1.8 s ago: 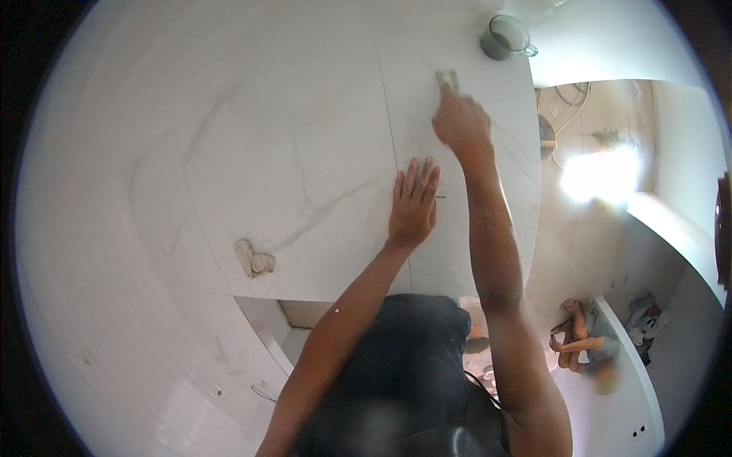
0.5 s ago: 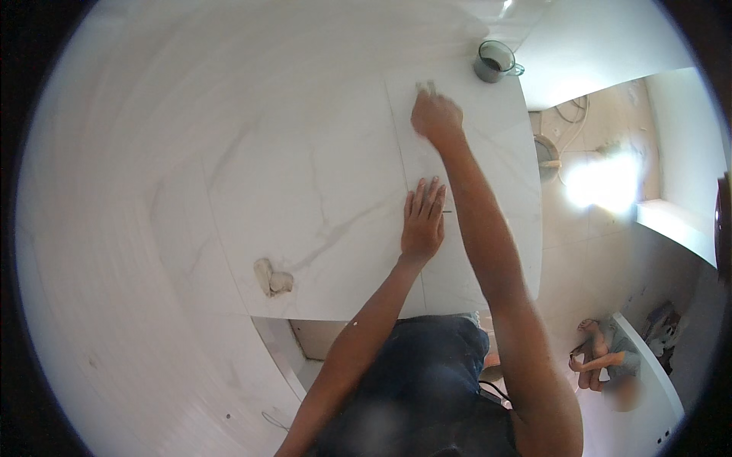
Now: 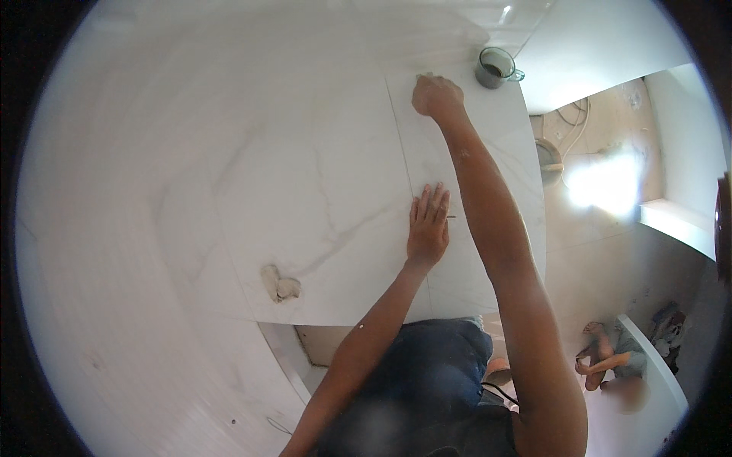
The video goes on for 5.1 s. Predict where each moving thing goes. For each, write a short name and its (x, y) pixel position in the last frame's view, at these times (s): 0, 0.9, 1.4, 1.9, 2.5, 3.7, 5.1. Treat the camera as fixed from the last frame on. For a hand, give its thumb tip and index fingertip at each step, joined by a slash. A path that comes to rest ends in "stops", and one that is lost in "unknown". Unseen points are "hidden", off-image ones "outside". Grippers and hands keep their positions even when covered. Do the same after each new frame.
putty knife with wooden handle: (429, 78) (407, 102) (424, 84) (437, 82) (509, 117) (463, 198) (490, 228)
left hand: (442, 217)/(446, 191) (443, 219)/(444, 196) (439, 224)/(442, 197) (438, 224)/(442, 197) (435, 219)/(441, 191) (429, 210)/(429, 189) (398, 256)/(402, 240)
right hand: (423, 92)/(425, 91) (397, 117)/(398, 113) (414, 103)/(417, 98) (429, 99)/(429, 96) (513, 130)/(510, 124) (459, 231)/(464, 207) (478, 257)/(494, 227)

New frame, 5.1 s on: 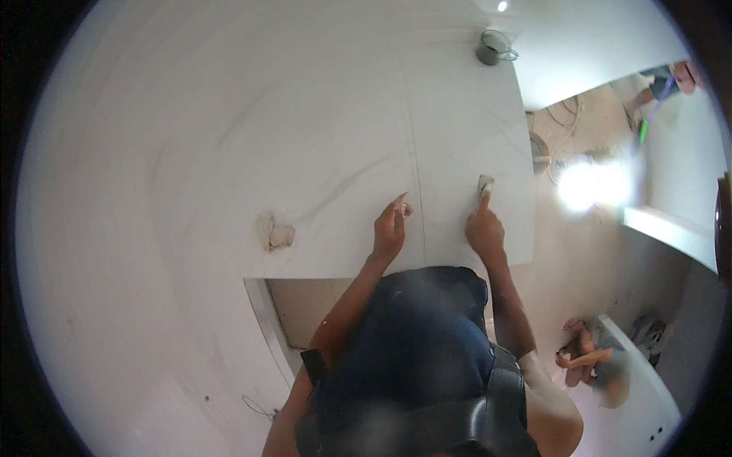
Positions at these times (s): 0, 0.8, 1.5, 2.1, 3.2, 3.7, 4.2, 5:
putty knife with wooden handle: (485, 192) (444, 226) (442, 189) (418, 108) (422, 166) (404, 138) (406, 84) (407, 145)
crumpled beige rag: (274, 233) (273, 231) (270, 232) (271, 223) stops
left hand: (397, 209)/(401, 195) (277, 236)/(264, 225) (282, 232)/(267, 223) (290, 225)/(273, 216) stops
right hand: (474, 217)/(490, 190) (425, 140)/(434, 122) (438, 207)/(441, 185) (417, 134)/(416, 118) (419, 180)/(417, 159) (399, 148)/(401, 136) (401, 100)/(402, 87) (400, 149)/(403, 141)

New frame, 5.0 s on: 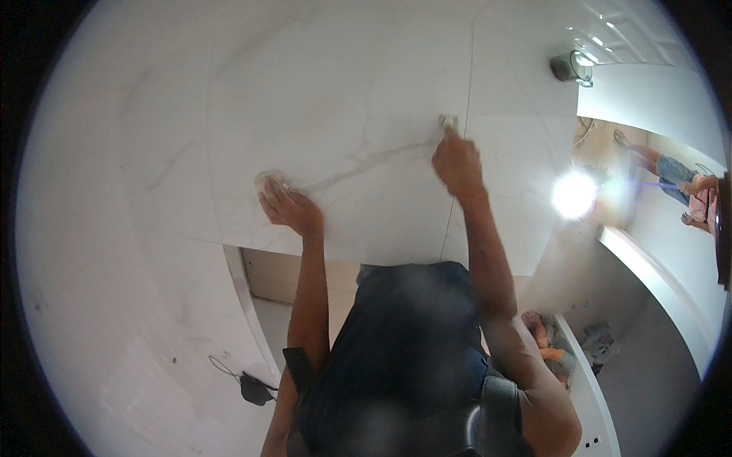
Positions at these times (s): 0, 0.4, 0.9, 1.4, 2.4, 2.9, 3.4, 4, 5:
putty knife with wooden handle: (450, 129) (445, 64) (452, 60) (447, 103) (437, 66) (422, 27) (423, 86) (448, 113) (463, 53)
right hand: (447, 135)/(450, 125) (440, 88)/(442, 78) (446, 81)/(450, 69) (444, 118)/(447, 98) (431, 82)/(434, 68) (422, 48)/(423, 47) (422, 102)/(423, 82) (445, 127)/(447, 108) (456, 69)/(457, 53)

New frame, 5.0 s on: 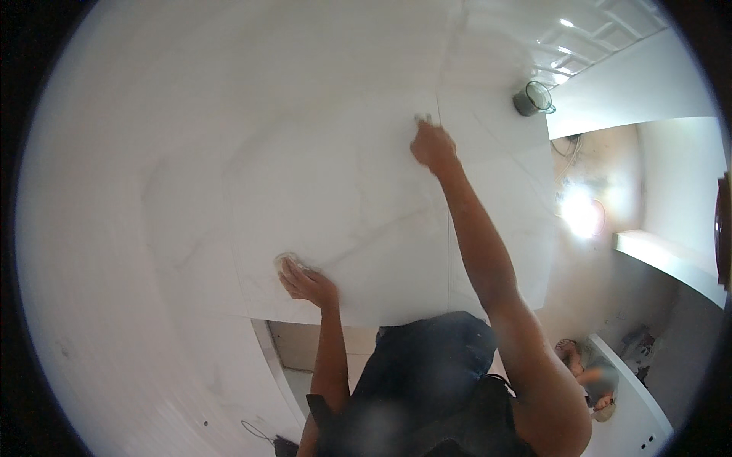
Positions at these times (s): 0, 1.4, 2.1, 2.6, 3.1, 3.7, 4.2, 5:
putty knife with wooden handle: (424, 122) (451, 149) (453, 194) (457, 198) (453, 210) (452, 197) (451, 191) (452, 199)
right hand: (420, 140)/(420, 124) (452, 170)/(450, 153) (453, 204)/(452, 191) (457, 209)/(456, 196) (454, 219)/(454, 202) (453, 218)/(454, 200) stops

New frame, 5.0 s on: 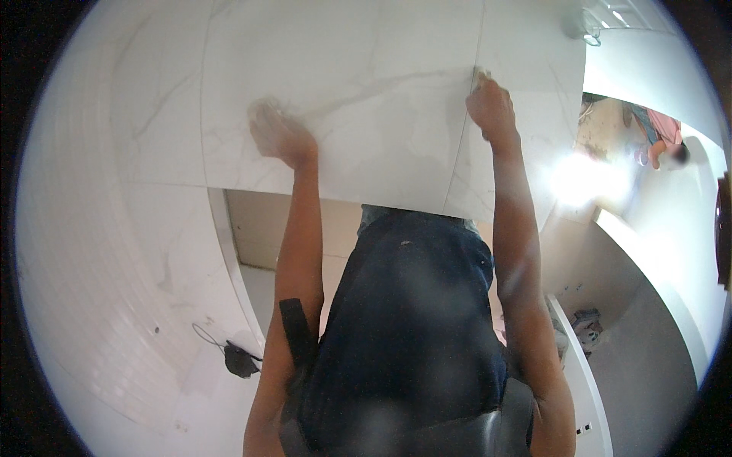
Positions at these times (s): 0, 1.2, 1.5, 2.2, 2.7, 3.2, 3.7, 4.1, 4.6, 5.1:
putty knife with wooden handle: (482, 78) (485, 66) (486, 66) (508, 43) (525, 40) (505, 126) (528, 20) (495, 82) (518, 86) (557, 82)
crumpled beige rag: (268, 113) (266, 111) (265, 112) (271, 109) (267, 113) (268, 116) (275, 111) (269, 117) (269, 114) (280, 105)
right hand: (481, 94)/(482, 76) (481, 90)/(483, 77) (484, 86)/(485, 71) (497, 65)/(501, 49) (513, 53)/(515, 45) (498, 135)/(498, 123) (510, 32)/(511, 25) (481, 97)/(484, 78) (502, 102)/(508, 81) (535, 87)/(539, 77)

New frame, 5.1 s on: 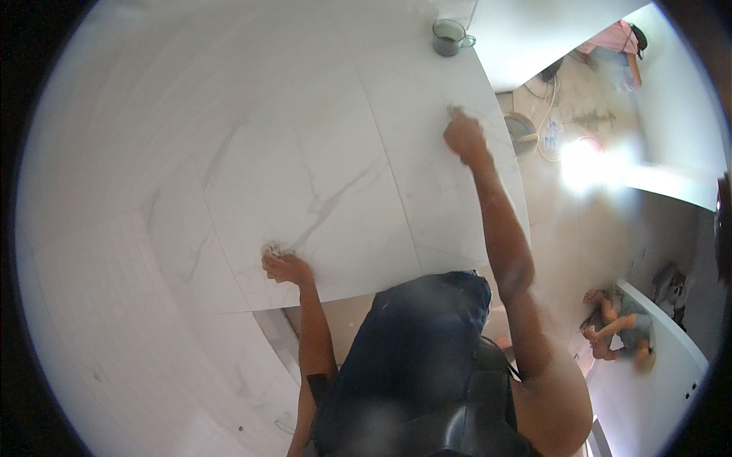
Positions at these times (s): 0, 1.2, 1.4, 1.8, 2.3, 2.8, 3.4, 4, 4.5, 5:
putty knife with wooden handle: (456, 113) (399, 218) stops
crumpled beige rag: (273, 251) (342, 103) (512, 126) (382, 142) (295, 211) (321, 93) (264, 273) (234, 282) (234, 323) (234, 323)
left hand: (277, 258)/(267, 254) (311, 259)/(298, 249) (314, 260)/(301, 248) (315, 256)/(300, 245) (320, 255)/(299, 249) (296, 286)/(297, 270) (260, 352)/(260, 348) (250, 336)/(242, 336) (269, 349)/(263, 348) (263, 345)/(251, 341)
right hand: (447, 129)/(450, 115) (347, 122)/(337, 106) (506, 130)/(505, 118) (387, 163)/(374, 151) (310, 217)/(299, 217) (320, 100)/(315, 88) (280, 284)/(273, 278) (245, 279)/(237, 278) (237, 314)/(224, 311) (349, 294)/(359, 295)

